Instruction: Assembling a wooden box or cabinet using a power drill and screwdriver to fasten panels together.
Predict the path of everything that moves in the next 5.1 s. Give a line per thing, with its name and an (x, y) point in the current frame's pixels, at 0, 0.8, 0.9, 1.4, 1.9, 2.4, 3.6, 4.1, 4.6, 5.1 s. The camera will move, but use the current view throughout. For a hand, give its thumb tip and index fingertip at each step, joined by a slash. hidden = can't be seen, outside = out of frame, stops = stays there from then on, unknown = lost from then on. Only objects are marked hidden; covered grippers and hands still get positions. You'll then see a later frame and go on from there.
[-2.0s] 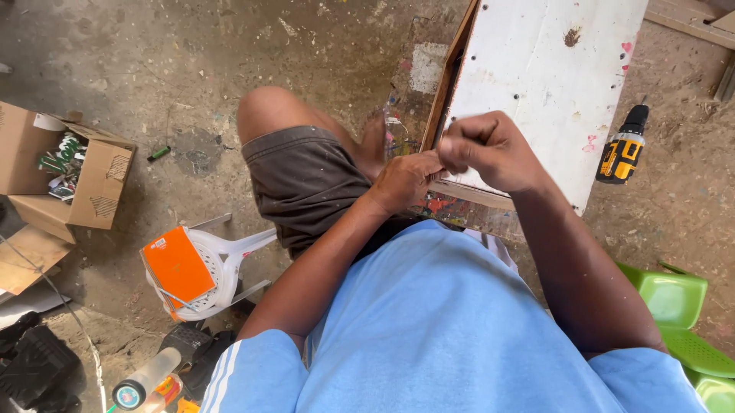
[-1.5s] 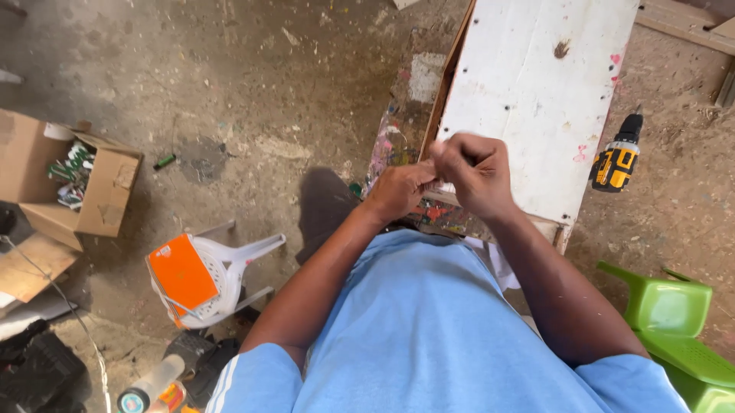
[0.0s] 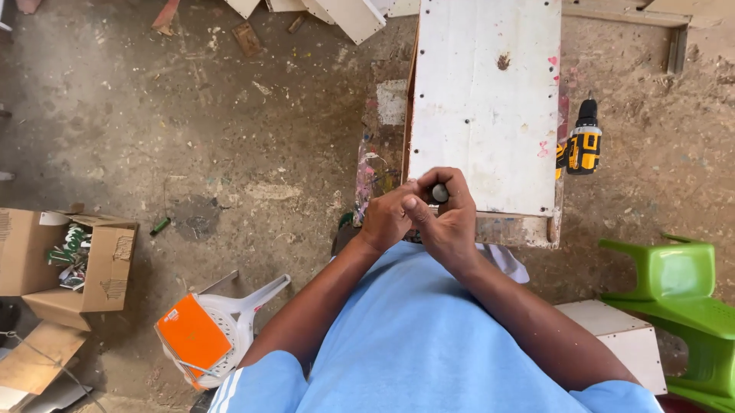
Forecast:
yellow and black cordless drill: (583, 145) (583, 145) (583, 145) (583, 145) (583, 145) (583, 145) (581, 144) (624, 142) (692, 245) (525, 194)
black and yellow screwdriver: (439, 194) (445, 211) (446, 209) (461, 196) (461, 188) (442, 209) (487, 85) stops
left hand: (424, 195)/(419, 204) (419, 209)/(416, 211) (418, 204)/(413, 208) (422, 204)/(425, 206) (430, 199)/(432, 196) (425, 210)/(423, 209) (456, 107)/(460, 91) (456, 101)/(455, 80) (621, 249)/(695, 118) (505, 197)/(505, 150)
right hand: (410, 195)/(426, 183) (406, 183)/(412, 206) (411, 168)/(428, 168) (407, 170)/(426, 163) (415, 169)/(435, 161) (393, 190)/(413, 188) (563, 151)/(601, 157) (628, 155)/(656, 149) (649, 247)/outside (493, 218)/(517, 189)

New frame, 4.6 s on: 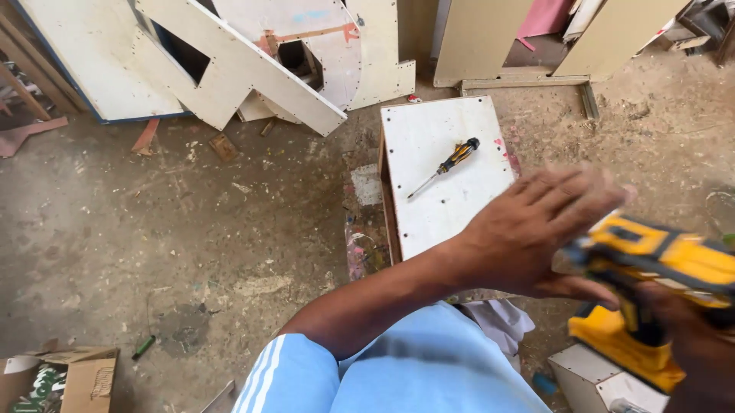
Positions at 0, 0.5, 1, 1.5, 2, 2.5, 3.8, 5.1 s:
yellow and black cordless drill: (655, 287) (510, 261) (502, 263) (488, 280) (477, 281) (474, 280) (467, 269) (470, 270)
left hand: (601, 304)/(615, 196) (492, 272)/(480, 227) (483, 269)/(472, 233) (448, 255)/(458, 242) (431, 260)/(448, 238) (366, 231)/(382, 226) (402, 224)/(402, 234) (403, 224)/(402, 234)
right hand: (623, 291)/(697, 252) (487, 289)/(499, 257) (470, 282)/(465, 254) (461, 298)/(472, 303) (455, 301)/(472, 308) (478, 305)/(485, 291) (465, 297)/(460, 290) (461, 305)/(459, 293)

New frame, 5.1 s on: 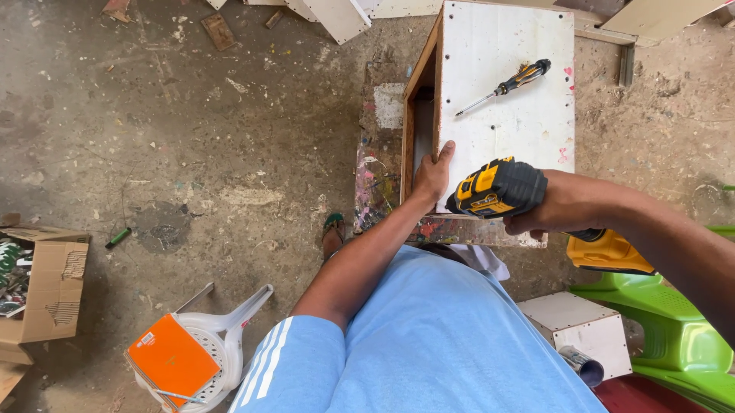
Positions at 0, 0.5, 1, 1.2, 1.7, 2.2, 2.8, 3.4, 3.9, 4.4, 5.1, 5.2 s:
yellow and black cordless drill: (531, 197) (530, 193) (528, 192) (526, 196) (526, 199) (529, 196) (527, 200) (532, 197) (538, 194) (577, 208) (562, 154) (560, 147)
left hand: (451, 141)/(435, 157) (451, 141)/(435, 157) (450, 142)/(435, 158) (451, 142)/(436, 158) (451, 142)/(435, 157) (451, 141)/(434, 157) (451, 141)/(436, 157) (451, 142)/(441, 159) (451, 140)/(440, 158) (442, 194)/(442, 178) (446, 208)/(441, 201) (445, 210)/(441, 198)
right hand: (512, 231)/(508, 220) (513, 224)/(511, 219) (515, 225)/(508, 218) (515, 226)/(507, 220) (514, 230)/(515, 226) (515, 228)/(511, 223) (516, 232)/(508, 219) (520, 230)/(512, 221) (523, 230)/(514, 222) (552, 238)/(540, 219) (550, 175)/(573, 117) (546, 167)/(569, 112)

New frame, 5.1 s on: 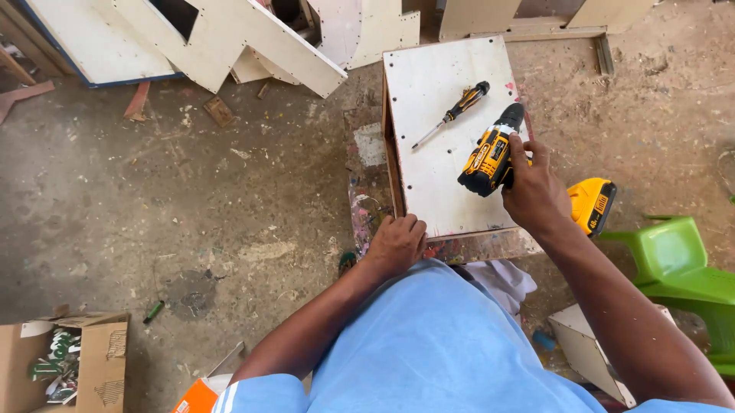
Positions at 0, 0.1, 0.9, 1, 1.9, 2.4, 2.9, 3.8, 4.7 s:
black and yellow screwdriver: (454, 112) (454, 112) (454, 112) (454, 112) (461, 175) (449, 199) (449, 201) (443, 212) (442, 224)
right hand: (507, 191)/(511, 136) (504, 183)/(509, 131) (491, 152)/(507, 110) (481, 116)/(491, 93) (462, 171)/(480, 129) (447, 204)/(466, 166) (448, 205)/(464, 167) (435, 222)/(460, 194) (426, 224)/(441, 214)

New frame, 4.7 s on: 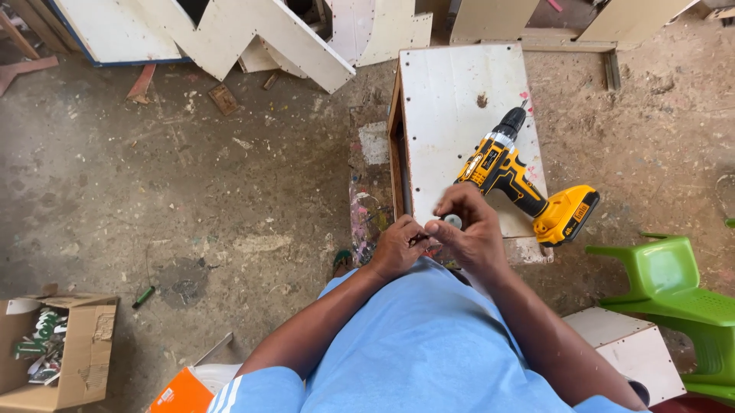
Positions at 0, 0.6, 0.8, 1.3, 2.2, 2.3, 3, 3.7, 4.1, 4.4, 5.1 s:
black and yellow screwdriver: (446, 225) (444, 227) (440, 232) (430, 229) (449, 212) (438, 213) (446, 208) (446, 228) (463, 230) (444, 225) (441, 228)
left hand: (431, 241)/(425, 238) (434, 237)/(432, 234) (432, 240)/(426, 237) (429, 236)/(420, 241) (435, 239)/(431, 236) (435, 239)/(431, 236) (433, 237)/(431, 231) (429, 238)/(428, 235) (429, 237)/(422, 236) (432, 237)/(427, 228) (418, 241)/(426, 223)
right hand: (430, 224)/(445, 215) (465, 210)/(447, 217) (454, 238)/(443, 233) (444, 211)/(423, 225) (446, 193)/(437, 200) (446, 189)/(431, 196) (473, 188)/(447, 188) (432, 236)/(454, 201) (457, 233)/(453, 215) (411, 230)/(423, 222) (413, 230)/(445, 216)

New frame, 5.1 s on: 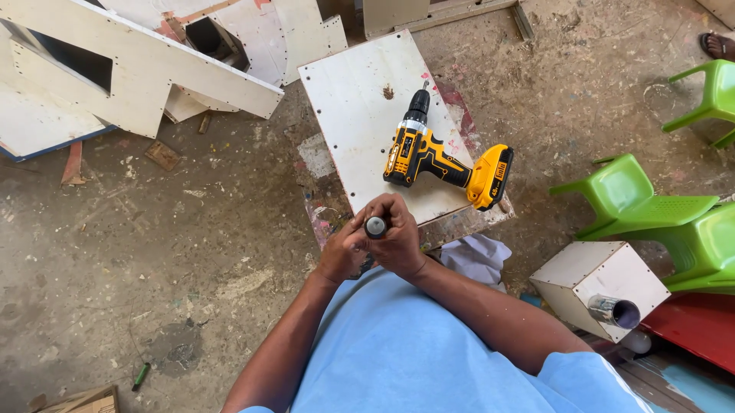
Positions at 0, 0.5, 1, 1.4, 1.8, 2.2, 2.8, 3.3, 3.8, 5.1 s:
black and yellow screwdriver: (374, 228) (359, 233) (361, 242) (394, 232) (380, 229) (368, 220) (376, 228) (366, 237) (389, 222) (408, 101)
left hand: (370, 243)/(371, 224) (375, 245)/(376, 228) (374, 247)/(370, 235) (373, 242)/(368, 240) (373, 242)/(368, 239) (374, 235)/(376, 234) (367, 240)/(367, 240) (371, 248)/(372, 237) (377, 239)/(366, 240) (375, 241)/(366, 242)
right hand: (346, 240)/(373, 217) (347, 242)/(348, 213) (360, 252)/(352, 230) (365, 238)/(376, 210) (360, 243)/(373, 215) (368, 233)/(365, 203) (362, 237)/(365, 203) (363, 247)/(362, 223) (388, 241)/(373, 237) (411, 69)/(424, 71)

